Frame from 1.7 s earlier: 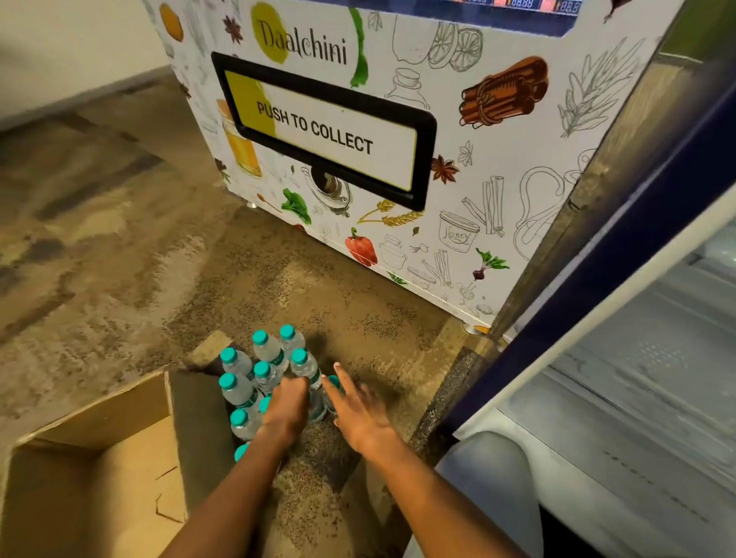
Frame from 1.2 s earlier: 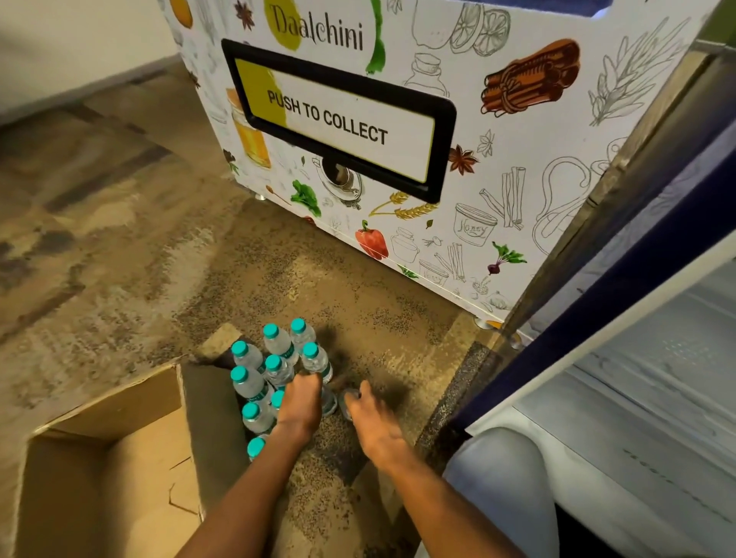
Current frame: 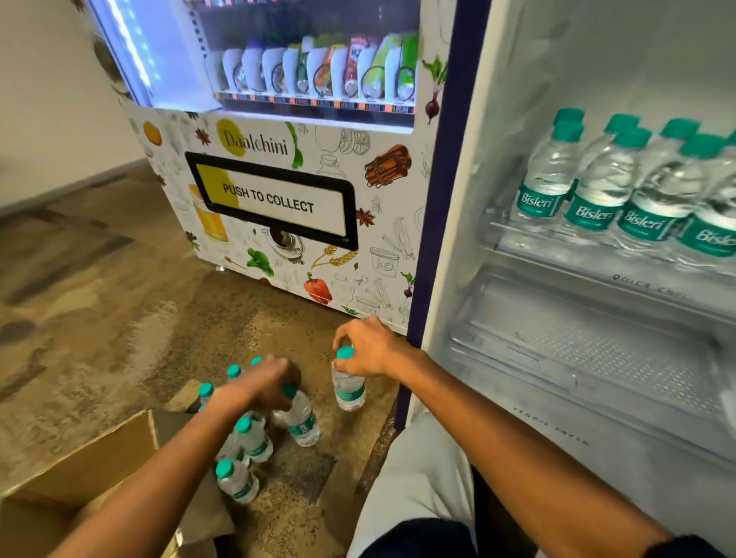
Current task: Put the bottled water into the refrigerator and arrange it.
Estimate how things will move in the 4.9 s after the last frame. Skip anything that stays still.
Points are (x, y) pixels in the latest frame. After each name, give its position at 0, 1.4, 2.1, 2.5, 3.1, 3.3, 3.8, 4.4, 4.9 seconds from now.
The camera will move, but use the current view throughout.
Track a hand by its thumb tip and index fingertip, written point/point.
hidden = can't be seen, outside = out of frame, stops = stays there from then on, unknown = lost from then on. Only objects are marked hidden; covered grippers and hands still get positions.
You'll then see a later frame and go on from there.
small water bottle with teal cap: (299, 416) (580, 256) outside outside (583, 101) (585, 111) (573, 136) (575, 137) (587, 125)
small water bottle with teal cap: (348, 381) (714, 179) outside outside (627, 100) (620, 109) (612, 135) (619, 133) (633, 122)
left hand: (291, 403)/(298, 386) (619, 198)/(650, 190) outside outside (601, 57)/(628, 45) (593, 83)/(619, 66) (579, 112)/(601, 93) (612, 106)/(610, 78) (683, 96)/(679, 6)
right hand: (334, 362)/(334, 346) (731, 47)/outside outside outside (629, 48)/(655, 61) (614, 78)/(644, 89) (599, 105)/(636, 106) (617, 92)/(660, 97) (684, 75)/outside

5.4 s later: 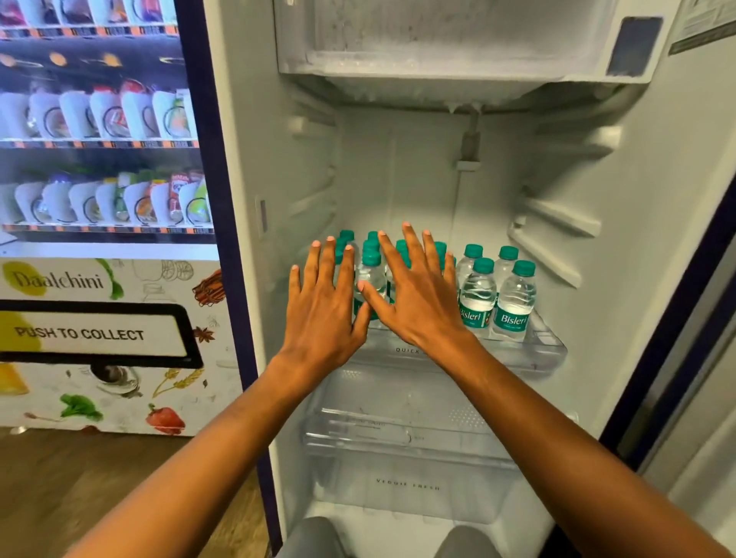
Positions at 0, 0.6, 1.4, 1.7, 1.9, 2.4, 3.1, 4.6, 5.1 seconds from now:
small water bottle with teal cap: hidden outside outside outside outside outside outside outside (204, 546)
left hand: (369, 295)/(345, 243) (332, 430)/(304, 375) outside/(150, 544) outside outside outside outside outside outside
right hand: (362, 281)/(385, 230) (332, 406)/(352, 348) (169, 555)/(191, 472) outside outside outside outside outside (188, 536)/(178, 513)

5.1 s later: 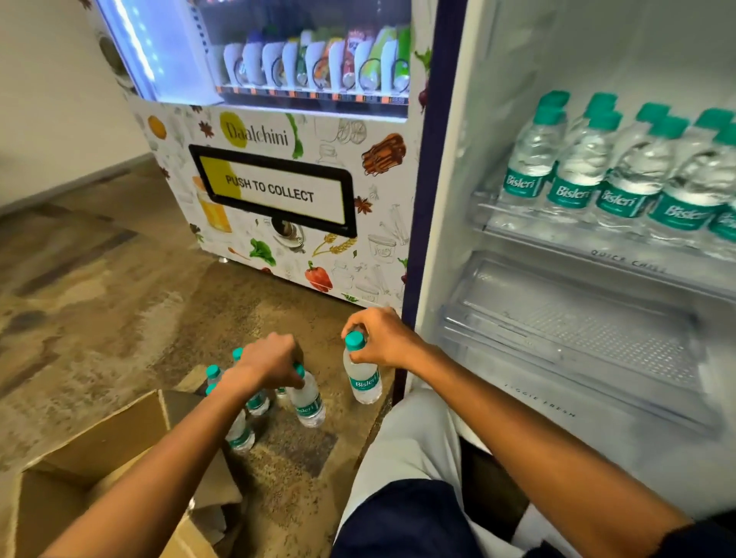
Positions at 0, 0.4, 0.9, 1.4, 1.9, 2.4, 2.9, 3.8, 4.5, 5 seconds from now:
small water bottle with teal cap: (305, 397) (379, 367) (517, 293) outside outside (709, 37) (670, 88) (663, 103) stops
small water bottle with teal cap: (362, 368) (437, 347) (567, 301) outside outside outside (712, 97) (710, 112) (713, 108) (715, 105)
left hand: (304, 382)/(300, 362) (384, 342)/(380, 318) (526, 254)/(518, 235) outside outside (735, 7)/outside (685, 82)/(673, 66) (697, 86)/(672, 75) (667, 115)/(653, 49) (554, 250)/(556, 172)
right hand: (350, 357)/(344, 337) (421, 320)/(415, 294) (559, 260)/(553, 239) outside outside outside (697, 97)/(709, 79) (689, 89)/(715, 78) (689, 87)/outside (551, 224)/(587, 164)

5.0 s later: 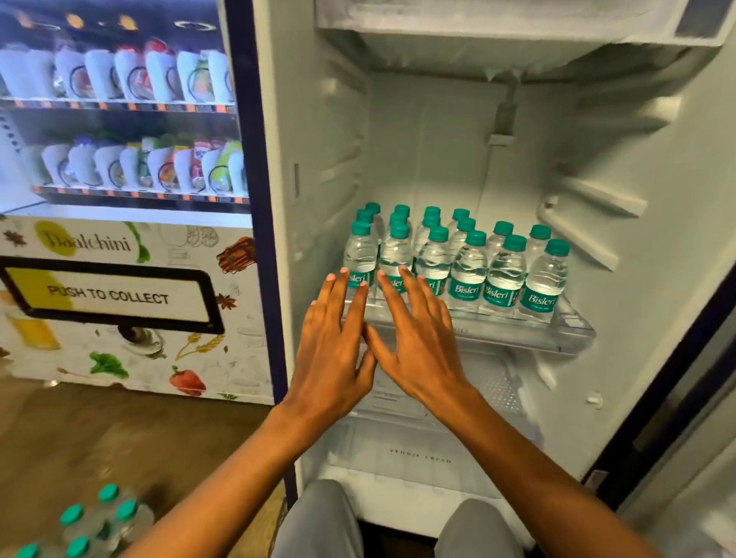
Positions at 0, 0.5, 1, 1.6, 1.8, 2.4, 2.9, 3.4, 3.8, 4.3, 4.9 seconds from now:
small water bottle with teal cap: hidden outside outside outside outside outside outside outside outside (204, 490) (343, 407)
small water bottle with teal cap: (135, 521) (135, 521) (135, 521) (135, 521) (135, 521) (122, 529) (138, 553) (188, 532) (206, 497) (253, 467) (387, 394)
left hand: (375, 341)/(361, 282) (250, 456)/(224, 403) outside/(101, 553) outside outside outside outside outside (125, 550)/(127, 529) (203, 466)/(203, 442) (339, 367)/(348, 337)
right hand: (366, 323)/(384, 272) (244, 446)/(258, 388) (139, 540)/(147, 481) outside/(129, 515) outside/(126, 518) (131, 539)/(113, 525) (131, 537)/(132, 520) (194, 533)/(177, 524) (201, 490)/(192, 492) (255, 450)/(241, 436) (386, 346)/(362, 328)

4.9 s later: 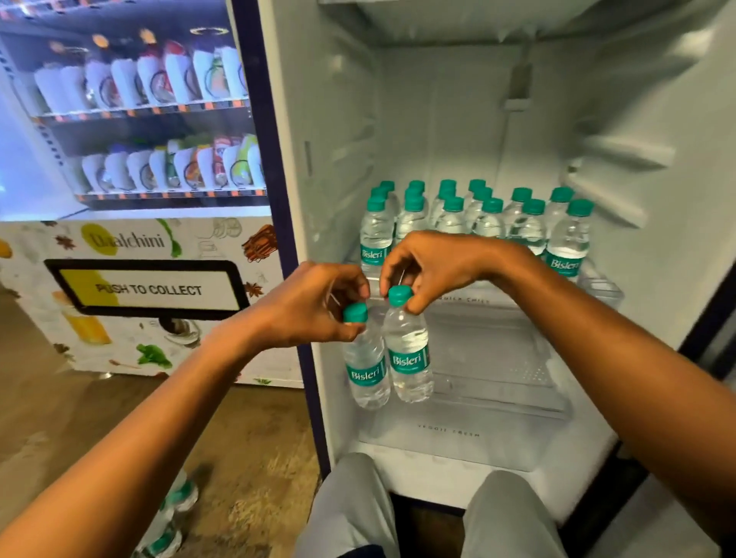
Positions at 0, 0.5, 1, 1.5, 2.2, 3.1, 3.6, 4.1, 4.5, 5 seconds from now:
small water bottle with teal cap: (366, 358) (461, 177) (510, 96) (524, 150) (509, 194) (498, 187) stops
small water bottle with teal cap: (408, 346) (514, 173) (562, 97) (557, 154) (542, 195) (531, 186) stops
left hand: (363, 330)/(370, 302) (478, 126)/(470, 94) (517, 43)/(511, 20) (529, 124)/(533, 102) (520, 184)/(523, 166) (519, 155)/(508, 131) (499, 180)/(477, 130) (437, 283)/(412, 231) (404, 364)/(382, 312) (302, 445)/(280, 396)
right hand: (408, 310)/(384, 294) (533, 125)/(503, 102) (570, 71)/(561, 42) (556, 141)/(547, 122) (544, 190)/(533, 183) (523, 175)/(537, 136) (500, 171)/(530, 119) (435, 266)/(457, 215) (399, 346)/(416, 297) (291, 435)/(301, 380)

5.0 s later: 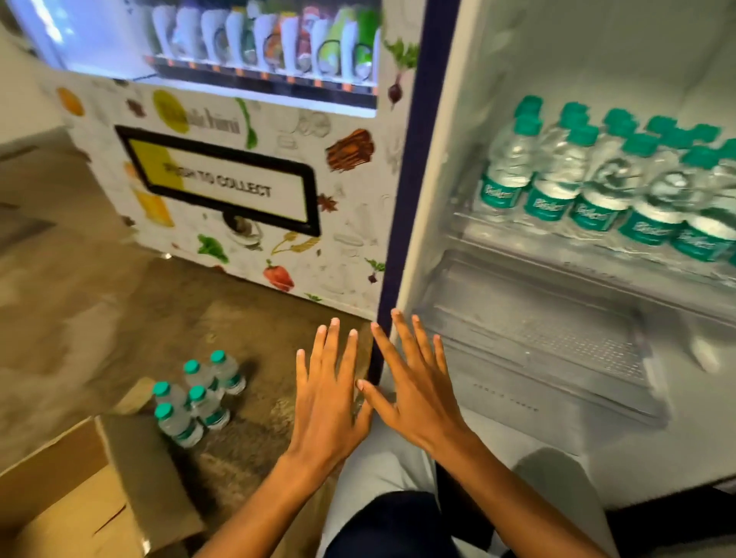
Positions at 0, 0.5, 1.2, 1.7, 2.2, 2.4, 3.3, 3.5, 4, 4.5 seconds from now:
small water bottle with teal cap: (178, 425) (178, 425) (177, 424) (174, 423) (175, 423) (174, 424) (251, 394) (274, 389) (361, 375) (481, 322)
small water bottle with teal cap: (209, 407) (209, 407) (209, 407) (199, 405) (216, 417) (235, 430) (306, 389) (337, 372) (418, 343) (558, 293)
left hand: (367, 388)/(351, 333) (260, 432)/(237, 386) (160, 428)/(166, 411) (159, 428)/(168, 415) (160, 427)/(165, 419) (159, 425)/(164, 417) (241, 380)/(247, 362) (265, 370)/(276, 348) (353, 340)/(371, 314) (474, 279)/(493, 249)
right hand: (361, 377)/(376, 322) (251, 411)/(259, 362) (224, 419)/(214, 379) (207, 418)/(182, 393) (211, 414)/(210, 407) (247, 424)/(235, 414) (308, 382)/(295, 371) (344, 364)/(331, 355) (447, 327)/(427, 325) (582, 257)/(563, 225)

